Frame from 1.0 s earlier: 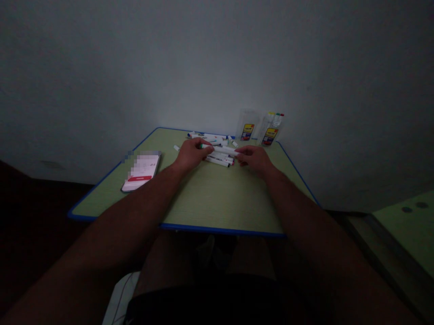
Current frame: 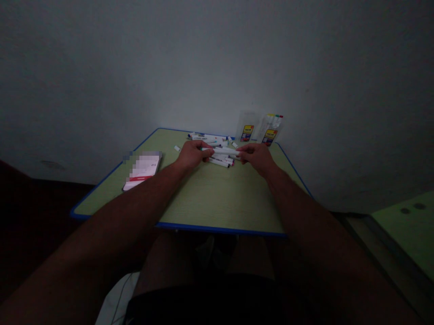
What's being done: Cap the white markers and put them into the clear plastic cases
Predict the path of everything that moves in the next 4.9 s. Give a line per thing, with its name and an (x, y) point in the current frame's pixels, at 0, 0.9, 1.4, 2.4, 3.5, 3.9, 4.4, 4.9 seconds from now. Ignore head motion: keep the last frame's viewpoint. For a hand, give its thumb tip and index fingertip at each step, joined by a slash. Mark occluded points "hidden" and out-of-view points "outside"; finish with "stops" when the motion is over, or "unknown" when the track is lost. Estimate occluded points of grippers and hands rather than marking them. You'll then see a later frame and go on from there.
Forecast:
white marker with green ends: (223, 150) (219, 147) (212, 150) (223, 152) (225, 148) (226, 146) (275, 116) (293, 108)
left hand: (214, 152)/(211, 151) (221, 150)/(218, 144) (219, 144)/(211, 148) (218, 160)/(218, 152) (211, 152)/(214, 146) (213, 152)/(215, 145) (215, 156)/(216, 149) (215, 156)/(217, 152)
right hand: (237, 154)/(235, 152) (231, 154)/(232, 152) (232, 151)/(232, 154) (235, 151)/(237, 147) (244, 147)/(245, 145) (245, 140)/(247, 141) (298, 110)/(301, 111) (314, 99)/(317, 99)

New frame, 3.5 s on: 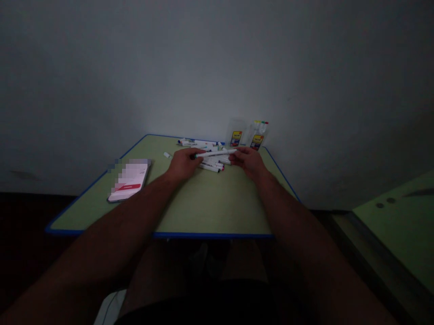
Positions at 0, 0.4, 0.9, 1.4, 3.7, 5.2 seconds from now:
white marker with green ends: (215, 153) (216, 152) (261, 123) (276, 116) (256, 134) hidden
right hand: (233, 152)/(234, 150) (234, 146)/(235, 146) (281, 118)/(283, 119) (294, 108)/(297, 108) (259, 120)/(259, 119) (239, 154)/(238, 155)

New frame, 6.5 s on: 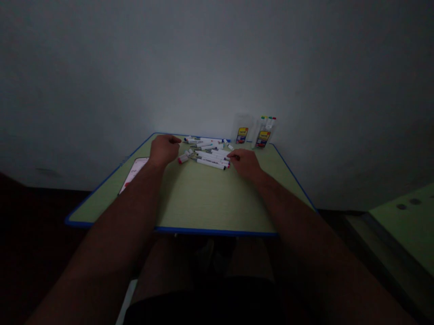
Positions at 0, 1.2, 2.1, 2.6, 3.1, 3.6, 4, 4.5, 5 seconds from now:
white marker with pink end: (216, 161) (216, 161) (219, 157) (224, 152) stops
white marker cap with pink tip: (183, 159) (185, 157) (190, 153) (194, 152) (194, 152) stops
left hand: (178, 145)/(180, 142) (185, 160)/(184, 159) (189, 156)/(187, 155) (195, 155)/(193, 153) (196, 155)/(194, 153) (196, 155)/(195, 153) (198, 155)/(197, 151) stops
right hand: (232, 158)/(226, 157) (227, 168)/(227, 165) (229, 161)/(229, 162) (231, 154)/(229, 155) (231, 153)/(227, 152) (234, 154)/(230, 153) (227, 151)/(232, 153) (229, 149)/(232, 153) (225, 154)/(230, 155)

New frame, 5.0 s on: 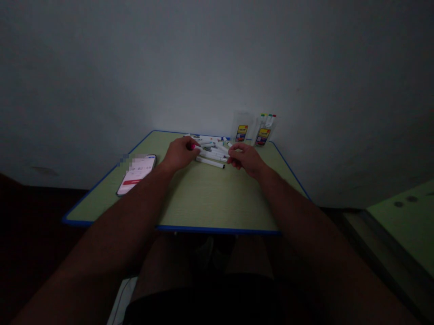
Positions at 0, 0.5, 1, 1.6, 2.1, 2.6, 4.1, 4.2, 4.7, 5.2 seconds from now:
white marker cap with pink tip: (197, 148) (189, 141) (189, 143) (195, 145) (197, 148) (204, 151) (199, 151) stops
left hand: (198, 151)/(198, 148) (194, 145)/(192, 140) (194, 146)/(191, 141) (198, 151)/(197, 145) (202, 153)/(200, 147) (209, 157)/(207, 151) (202, 154)/(201, 151) stops

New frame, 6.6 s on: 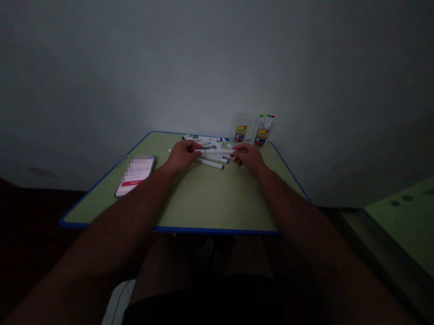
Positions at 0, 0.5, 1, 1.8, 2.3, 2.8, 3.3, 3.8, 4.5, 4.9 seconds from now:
white marker with pink end: (218, 152) (218, 152) (218, 152) (219, 153) (219, 153) (218, 152) (218, 152) (213, 151) (210, 150) (210, 148)
left hand: (201, 154)/(202, 150) (201, 154)/(201, 151) (202, 153)/(201, 152) (203, 155)/(201, 153) (204, 155)/(202, 154) (209, 153)/(207, 148) (212, 154)/(210, 149) (200, 150)/(200, 147) (197, 149)/(198, 146) (206, 149)/(201, 142)
right hand: (230, 153)/(233, 150) (230, 152)/(234, 150) (231, 152)/(235, 152) (232, 152)/(235, 152) (231, 151)/(235, 152) (233, 157)/(233, 154) (232, 159)/(231, 156) (228, 153)/(230, 152) (222, 156)/(224, 151) (228, 159)/(227, 156)

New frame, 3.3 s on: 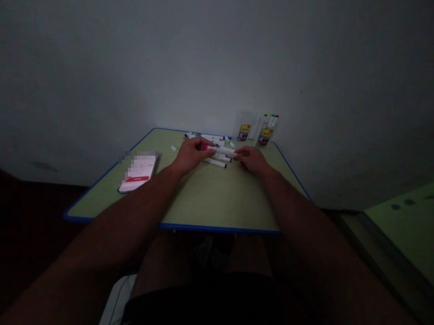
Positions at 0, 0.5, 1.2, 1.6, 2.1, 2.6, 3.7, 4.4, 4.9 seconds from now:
white marker with pink end: (221, 151) (216, 149) (213, 148) (213, 146) (211, 146) (204, 147) (209, 149) (208, 149) (211, 151)
left hand: (215, 152)/(213, 147) (203, 148)/(203, 145) (200, 147)/(201, 144) (209, 147)/(204, 140) (214, 151)/(209, 144) (209, 148)/(206, 143) (209, 153)/(209, 148) stops
right hand: (235, 158)/(234, 155) (231, 152)/(233, 151) (225, 155)/(227, 149) (230, 158)/(230, 154) (228, 157)/(226, 151) (228, 155)/(227, 153) (223, 156)/(223, 152) stops

